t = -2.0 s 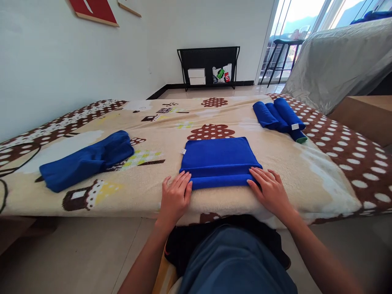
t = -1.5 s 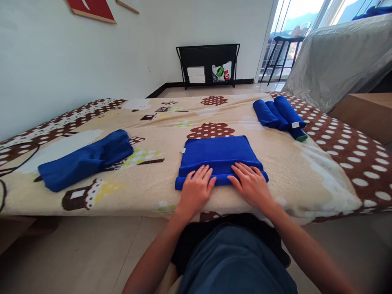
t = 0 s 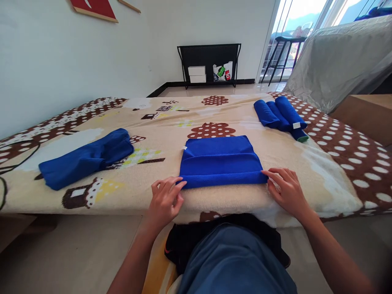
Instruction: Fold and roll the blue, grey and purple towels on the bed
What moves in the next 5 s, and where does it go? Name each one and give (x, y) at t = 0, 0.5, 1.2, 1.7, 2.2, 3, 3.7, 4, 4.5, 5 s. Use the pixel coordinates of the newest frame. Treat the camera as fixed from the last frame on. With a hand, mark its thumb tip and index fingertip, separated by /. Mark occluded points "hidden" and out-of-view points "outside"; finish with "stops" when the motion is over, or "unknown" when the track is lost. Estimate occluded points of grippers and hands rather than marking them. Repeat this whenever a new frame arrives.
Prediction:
left hand: (178, 192)/(187, 183) (180, 182)/(185, 175) (180, 172)/(182, 167) (186, 177)/(188, 171) (202, 175)/(203, 168) (196, 170)/(195, 165) (209, 165)/(207, 160) (212, 161)/(211, 155) (215, 159)/(216, 151) (216, 156)/(215, 147)
right hand: (269, 181)/(261, 172) (265, 178)/(260, 170) (264, 168)/(262, 170) (258, 170)/(257, 167) (241, 171)/(242, 164) (247, 166)/(247, 160) (238, 158)/(240, 157) (230, 157)/(230, 154) (226, 156)/(225, 149) (222, 155)/(220, 146)

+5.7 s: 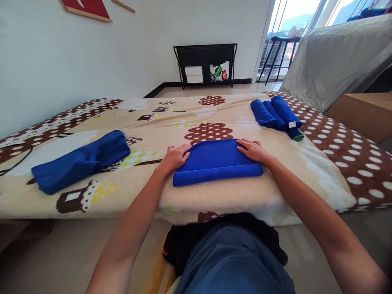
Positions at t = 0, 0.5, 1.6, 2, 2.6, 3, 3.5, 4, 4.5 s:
left hand: (189, 153)/(194, 148) (186, 147)/(184, 146) (170, 164)/(174, 156) (178, 186)/(184, 174) (173, 182)/(177, 174) (202, 182)/(210, 169) (188, 186)/(186, 170) (211, 171)/(213, 167) (213, 167)/(214, 161)
right hand: (238, 147)/(236, 142) (239, 144)/(237, 141) (256, 157)/(251, 147) (258, 175)/(250, 168) (259, 171)/(253, 162) (235, 178)/(224, 167) (249, 180)/(242, 163) (225, 178)/(221, 165) (217, 170)/(214, 163)

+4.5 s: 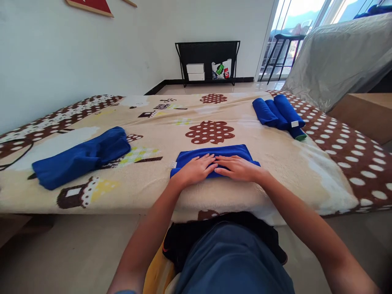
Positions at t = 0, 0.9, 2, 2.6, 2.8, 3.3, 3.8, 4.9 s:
blue towel: (215, 163) (215, 165) (214, 162) (215, 161) (214, 161) (214, 161) (213, 161) (212, 153)
left hand: (214, 165)/(215, 159) (180, 186)/(188, 173) (178, 162)/(183, 159) (191, 157)/(190, 162) (186, 156)/(184, 158) (184, 157)/(180, 158) (171, 156)/(172, 153) (211, 160)/(211, 147)
right hand: (218, 168)/(215, 161) (258, 176)/(250, 165) (250, 155)/(246, 155) (241, 152)/(240, 157) (245, 149)/(245, 150) (243, 149)/(248, 150) (252, 151)/(250, 148) (219, 158)/(215, 146)

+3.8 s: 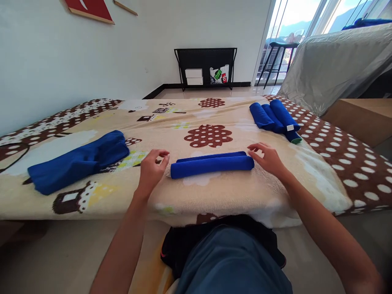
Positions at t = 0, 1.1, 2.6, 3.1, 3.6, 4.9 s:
blue towel: (212, 165) (211, 157) (242, 109) (279, 63) (266, 108) (269, 112)
blue towel: (80, 162) (80, 162) (80, 162) (80, 162) hidden (188, 150)
left hand: (171, 160)/(172, 157) (210, 164)/(209, 151) (232, 151)/(234, 148) (185, 143)/(187, 135) unknown
right hand: (250, 155)/(248, 153) (218, 162)/(214, 150) (242, 53)/(241, 63) (291, 22)/(297, 29) (274, 123)/(269, 118) (214, 170)/(216, 162)

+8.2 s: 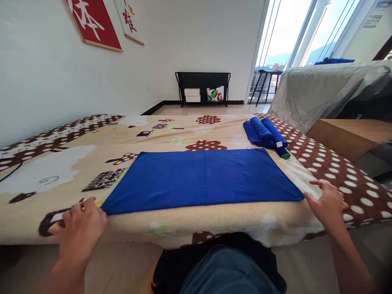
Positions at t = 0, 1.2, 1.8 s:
left hand: (102, 209)/(103, 198) (190, 161)/(189, 153) (124, 204)/(122, 188)
right hand: (305, 190)/(309, 183) (223, 161)/(223, 154) (290, 189)/(286, 177)

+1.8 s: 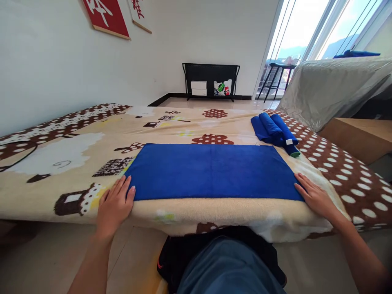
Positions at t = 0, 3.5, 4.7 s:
blue towel: (211, 171) (222, 118) (219, 171)
left hand: (132, 190)/(130, 175) (180, 63)/(162, 65) (202, 187)/(208, 179)

